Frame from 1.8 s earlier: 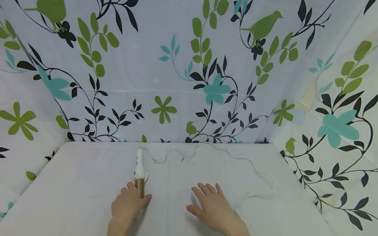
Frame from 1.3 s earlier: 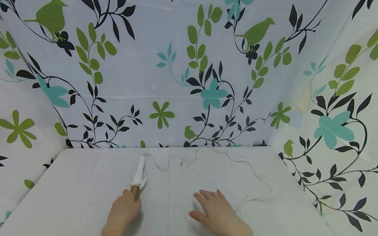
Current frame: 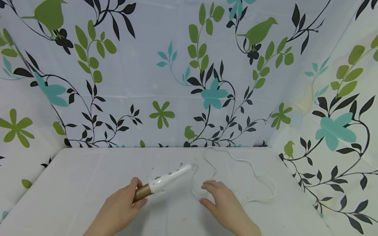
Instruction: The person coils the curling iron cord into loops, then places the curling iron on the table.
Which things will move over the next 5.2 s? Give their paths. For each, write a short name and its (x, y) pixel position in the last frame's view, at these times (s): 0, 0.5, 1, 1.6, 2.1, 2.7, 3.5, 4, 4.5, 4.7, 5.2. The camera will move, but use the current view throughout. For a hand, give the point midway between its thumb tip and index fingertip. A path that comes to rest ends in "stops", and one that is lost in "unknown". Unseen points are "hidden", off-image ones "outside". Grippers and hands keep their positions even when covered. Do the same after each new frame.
white and gold curling iron with cord: (155, 186) (156, 192) (150, 194) (149, 193) (148, 196) (154, 202) (158, 205) (154, 203) (153, 198) (152, 196) (149, 192)
left hand: (142, 196) (141, 201) (135, 201) (134, 201) (133, 203) (140, 207) (142, 207) (140, 205) (137, 199) (137, 198) (134, 195)
right hand: (198, 193) (197, 193) (192, 210) (190, 217) (184, 215) (190, 200) (197, 188) (194, 188) (190, 188) (187, 192) (183, 196)

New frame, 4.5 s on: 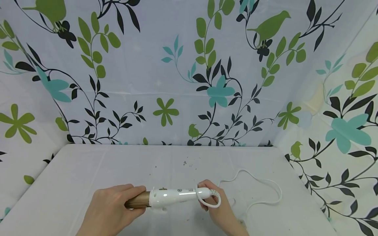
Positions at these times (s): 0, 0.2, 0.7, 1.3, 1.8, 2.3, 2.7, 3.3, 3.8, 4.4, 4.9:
white and gold curling iron with cord: (157, 199) (156, 197) (153, 193) (149, 191) (150, 192) (152, 196) (154, 200) (157, 208) (160, 216) (157, 212) (156, 203)
left hand: (141, 200) (140, 198) (138, 195) (133, 197) (134, 197) (137, 201) (136, 206) (139, 212) (146, 216) (142, 211) (138, 205)
right hand: (195, 189) (192, 192) (188, 197) (188, 215) (192, 220) (189, 214) (194, 204) (200, 198) (196, 203) (192, 197) (187, 200)

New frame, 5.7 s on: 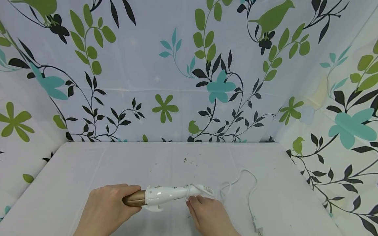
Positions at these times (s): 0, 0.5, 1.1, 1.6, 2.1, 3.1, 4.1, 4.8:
white and gold curling iron with cord: (153, 196) (153, 194) (153, 194) (156, 197) (160, 202) (163, 212) (161, 211) (160, 201)
left hand: (137, 199) (138, 199) (136, 202) (139, 204) (140, 210) (143, 216) (143, 212) (141, 204)
right hand: (185, 203) (181, 215) (185, 212) (188, 207) (190, 207) (200, 197) (191, 201) (185, 196)

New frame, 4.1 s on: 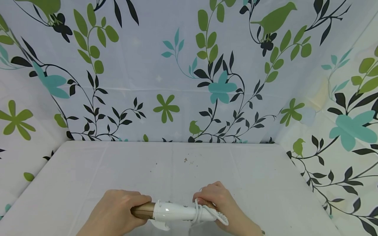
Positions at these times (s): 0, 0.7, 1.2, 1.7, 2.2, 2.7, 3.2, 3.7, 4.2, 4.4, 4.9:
white and gold curling iron with cord: (162, 211) (161, 201) (162, 197) (156, 190) (156, 191) (156, 194) (156, 196) (161, 203) (163, 206) (162, 206) (159, 203)
left hand: (144, 211) (142, 204) (144, 201) (140, 196) (139, 199) (137, 204) (137, 207) (139, 211) (141, 213) (141, 212) (139, 209)
right hand: (192, 201) (186, 196) (185, 203) (181, 218) (179, 230) (184, 219) (187, 208) (185, 204) (198, 196) (200, 196) (203, 198)

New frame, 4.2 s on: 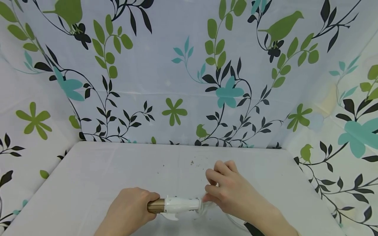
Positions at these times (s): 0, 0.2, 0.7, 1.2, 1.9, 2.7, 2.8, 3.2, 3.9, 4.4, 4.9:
white and gold curling iron with cord: (171, 205) (171, 205) (168, 202) (168, 203) (169, 205) (172, 206) (172, 205) (172, 199) (169, 195) (169, 193) (167, 192)
left hand: (150, 211) (149, 210) (148, 207) (148, 207) (150, 208) (155, 208) (155, 206) (154, 202) (152, 199) (152, 198) (149, 199)
right hand: (205, 196) (207, 197) (210, 198) (217, 182) (210, 193) (200, 204) (197, 204) (190, 206) (186, 216) (182, 227) (180, 234)

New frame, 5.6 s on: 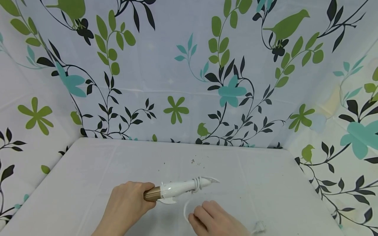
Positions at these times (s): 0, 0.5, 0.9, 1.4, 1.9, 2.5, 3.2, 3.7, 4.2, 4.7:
white and gold curling iron with cord: (167, 191) (167, 194) (168, 197) (170, 202) (175, 208) (173, 209) (174, 208) (172, 201) (172, 197) (172, 197)
left hand: (148, 199) (148, 202) (146, 204) (149, 207) (152, 210) (154, 210) (156, 208) (156, 202) (153, 203) (152, 203)
right hand: (186, 225) (192, 213) (198, 202) (211, 185) (214, 183) (205, 193) (194, 211) (187, 210) (184, 217) (186, 227)

